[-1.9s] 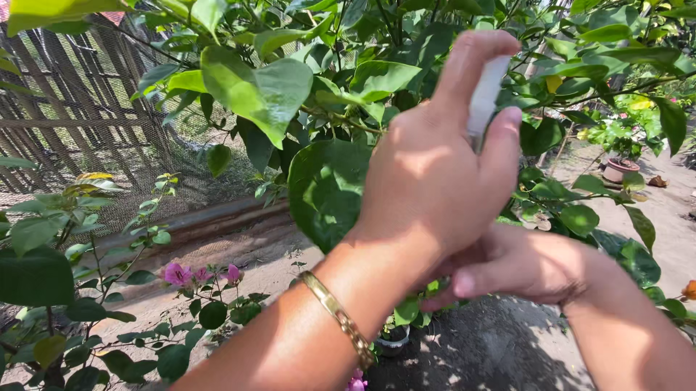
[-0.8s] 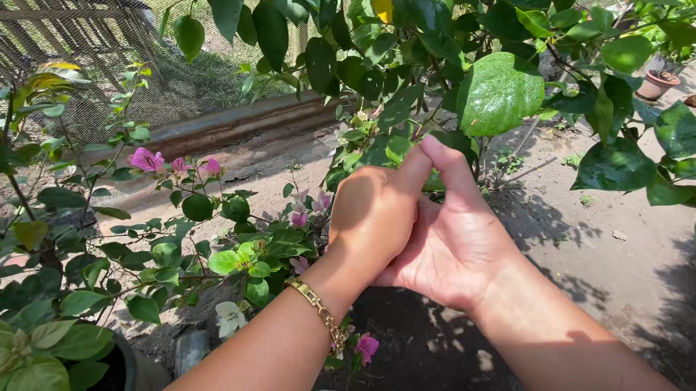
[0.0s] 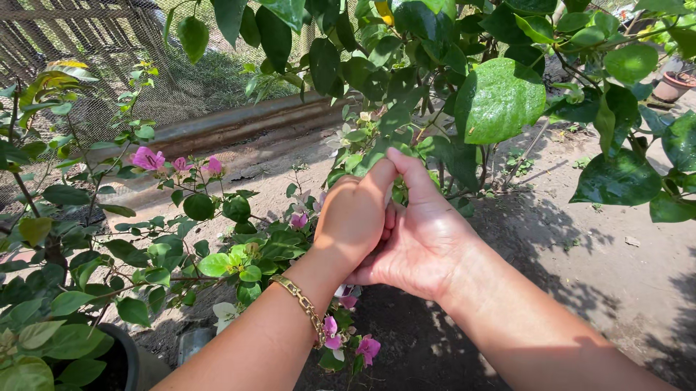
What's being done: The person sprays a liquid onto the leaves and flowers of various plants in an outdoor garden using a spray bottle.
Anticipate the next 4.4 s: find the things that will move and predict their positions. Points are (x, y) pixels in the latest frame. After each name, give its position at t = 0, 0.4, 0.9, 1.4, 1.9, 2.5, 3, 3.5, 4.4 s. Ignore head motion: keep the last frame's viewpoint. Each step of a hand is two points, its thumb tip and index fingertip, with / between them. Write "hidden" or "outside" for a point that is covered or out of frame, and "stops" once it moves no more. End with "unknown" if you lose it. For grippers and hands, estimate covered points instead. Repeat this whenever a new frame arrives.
left hand: (392, 170)/(396, 201) (389, 167)/(384, 225) (389, 172)/(388, 234) (364, 189)/(364, 263) (242, 313)/(269, 367) (245, 346)/outside (292, 305)/(304, 354) (313, 326)/(317, 369) (351, 229)/(359, 260)
right hand: (398, 146)/(340, 196) (394, 153)/(337, 200) (396, 160)/(338, 209) (378, 182)/(301, 236) (246, 305)/(183, 385) (240, 338)/(190, 390) (297, 293)/(245, 352) (313, 317)/(274, 366) (352, 221)/(315, 258)

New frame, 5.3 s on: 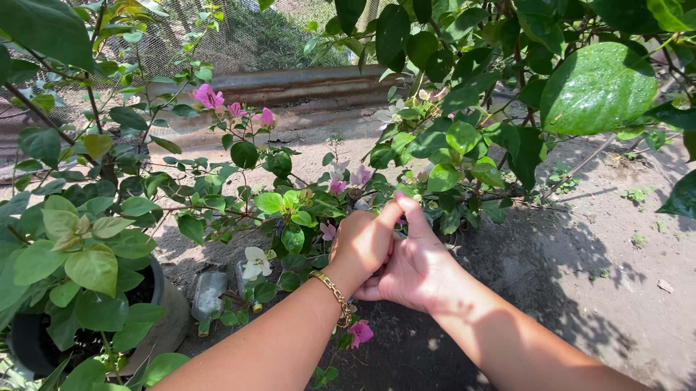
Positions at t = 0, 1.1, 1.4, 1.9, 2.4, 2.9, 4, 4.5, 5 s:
small clear spray bottle with white nozzle: hidden hidden hidden hidden hidden hidden (187, 358) (230, 353) (292, 301)
left hand: (400, 204)/(392, 249) (236, 240)/(264, 300) (148, 289)/(192, 332) (84, 296)/(140, 353) (65, 303)/(133, 360) (61, 288)/(128, 347) (200, 222)/(231, 279) (272, 212)/(276, 279) (276, 180)/(322, 229)
right hand: (403, 195)/(353, 230) (237, 230)/(197, 306) (122, 287)/(121, 358) (46, 299)/(28, 381) (39, 294)/(22, 373) (27, 274)/(11, 371) (191, 205)/(152, 278) (270, 198)/(203, 277) (290, 279)/(286, 243)

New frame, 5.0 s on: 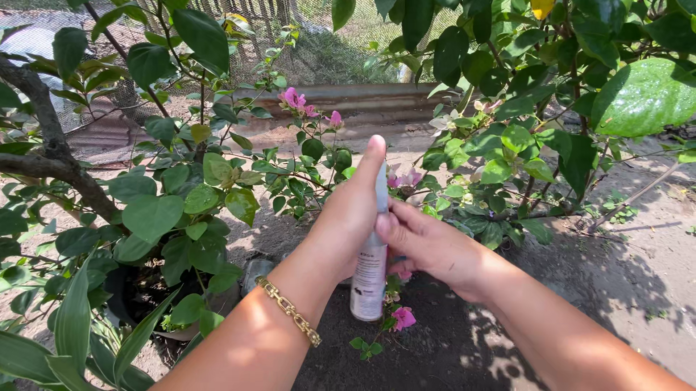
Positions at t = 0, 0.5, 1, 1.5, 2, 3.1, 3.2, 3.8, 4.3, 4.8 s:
small clear spray bottle with white nozzle: (372, 244) (451, 227) (443, 224) (461, 223) (469, 218) (452, 214) (448, 223) (438, 209) (433, 224) (343, 211)
left hand: (374, 144)/(398, 192) (375, 186)/(362, 197) (318, 199)/(309, 216) (326, 178)/(317, 199) (374, 165)/(358, 179) (340, 171)/(330, 190) (332, 174)/(321, 191) (294, 197)/(283, 217) (283, 207)/(278, 214) (367, 238)/(317, 114)
right hand: (378, 219)/(364, 205) (409, 200)/(436, 122) (406, 196)/(411, 139) (423, 191)/(438, 148) (439, 192)/(454, 147) (425, 192)/(432, 150) (418, 199)/(425, 159) (414, 183)/(425, 137) (397, 184)/(424, 146) (356, 116)/(336, 95)

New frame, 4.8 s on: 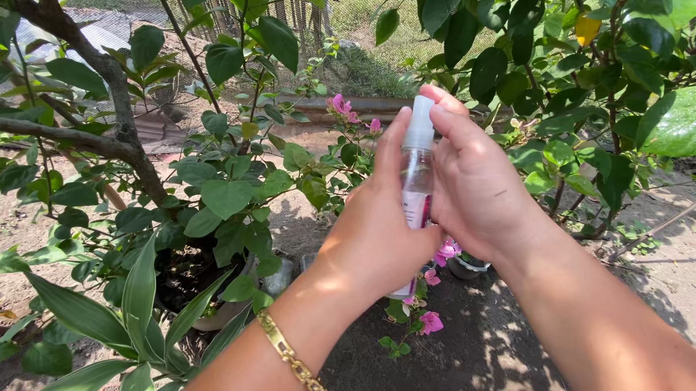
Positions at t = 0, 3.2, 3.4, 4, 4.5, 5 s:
small clear spray bottle with white nozzle: (413, 201) outside outside outside outside outside
left hand: (435, 228)/(398, 111) outside outside outside outside outside
right hand: (440, 115)/(416, 96) outside outside outside outside outside

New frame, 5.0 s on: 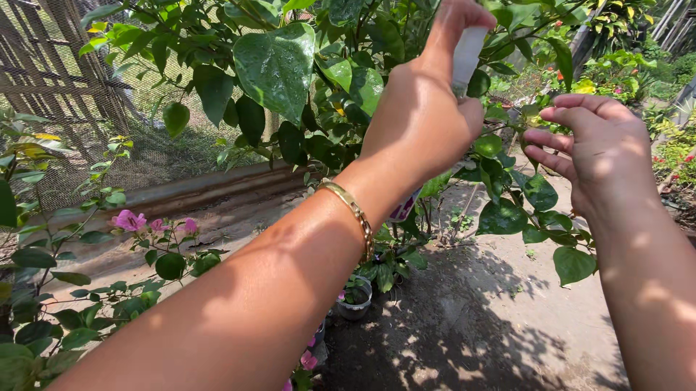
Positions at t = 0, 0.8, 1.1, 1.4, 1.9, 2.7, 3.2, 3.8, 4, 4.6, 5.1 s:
small clear spray bottle with white nozzle: (435, 133) (279, 156) (151, 137) (65, 172) outside outside (257, 368) (322, 333) (332, 319) (341, 280) (325, 252)
left hand: (467, 98)/(482, 12) (297, 108)/(267, 32) (154, 41)/(139, 85) (51, 76)/(56, 123) outside (99, 369)/(116, 342) outside/(83, 374) (147, 354)/(157, 350) (148, 348)/(157, 350) (196, 303)/(203, 314) (201, 280)/(206, 293)
right hand: (561, 110)/(560, 103) (460, 142)/(452, 134) (404, 139)/(396, 132) (353, 155)/(344, 148) outside/(125, 318) outside/(80, 328) (214, 362)/(201, 281) (286, 316)/(279, 255) (296, 297)/(292, 248) (308, 274)/(297, 226) (290, 247)/(271, 207)

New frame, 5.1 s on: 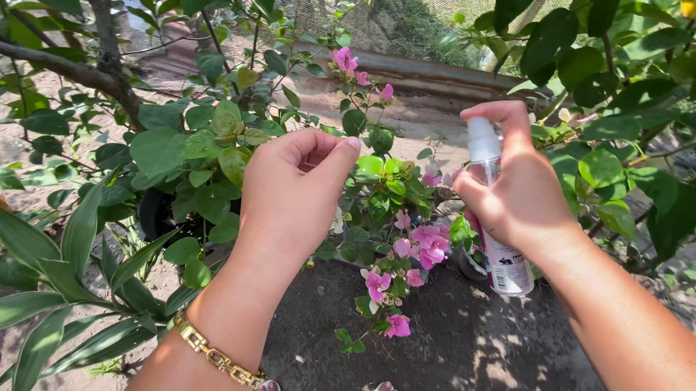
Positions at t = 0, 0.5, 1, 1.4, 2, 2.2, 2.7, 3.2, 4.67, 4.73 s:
small clear spray bottle with white nozzle: (497, 210) (446, 187) (423, 172) (413, 188) (472, 210) (553, 218) (692, 315) (515, 316) (433, 244) (435, 244)
left hand: (355, 144)/(351, 162) (311, 130)/(310, 147) (273, 124)/(278, 144) (251, 133)/(257, 154) (259, 142)/(264, 165) (287, 146)/(288, 163) (410, 173)/(402, 182) (514, 374)/(522, 213) (435, 246)/(465, 205) (437, 243)/(467, 205)
right hand: (459, 174)/(475, 111) (413, 164)/(423, 98) (388, 142)/(404, 56) (375, 160)/(384, 89) (448, 170)/(467, 108) (534, 182)/(588, 118) (683, 271)/outside (556, 245)/(585, 205) (536, 269)/(527, 257) (548, 259)/(537, 251)

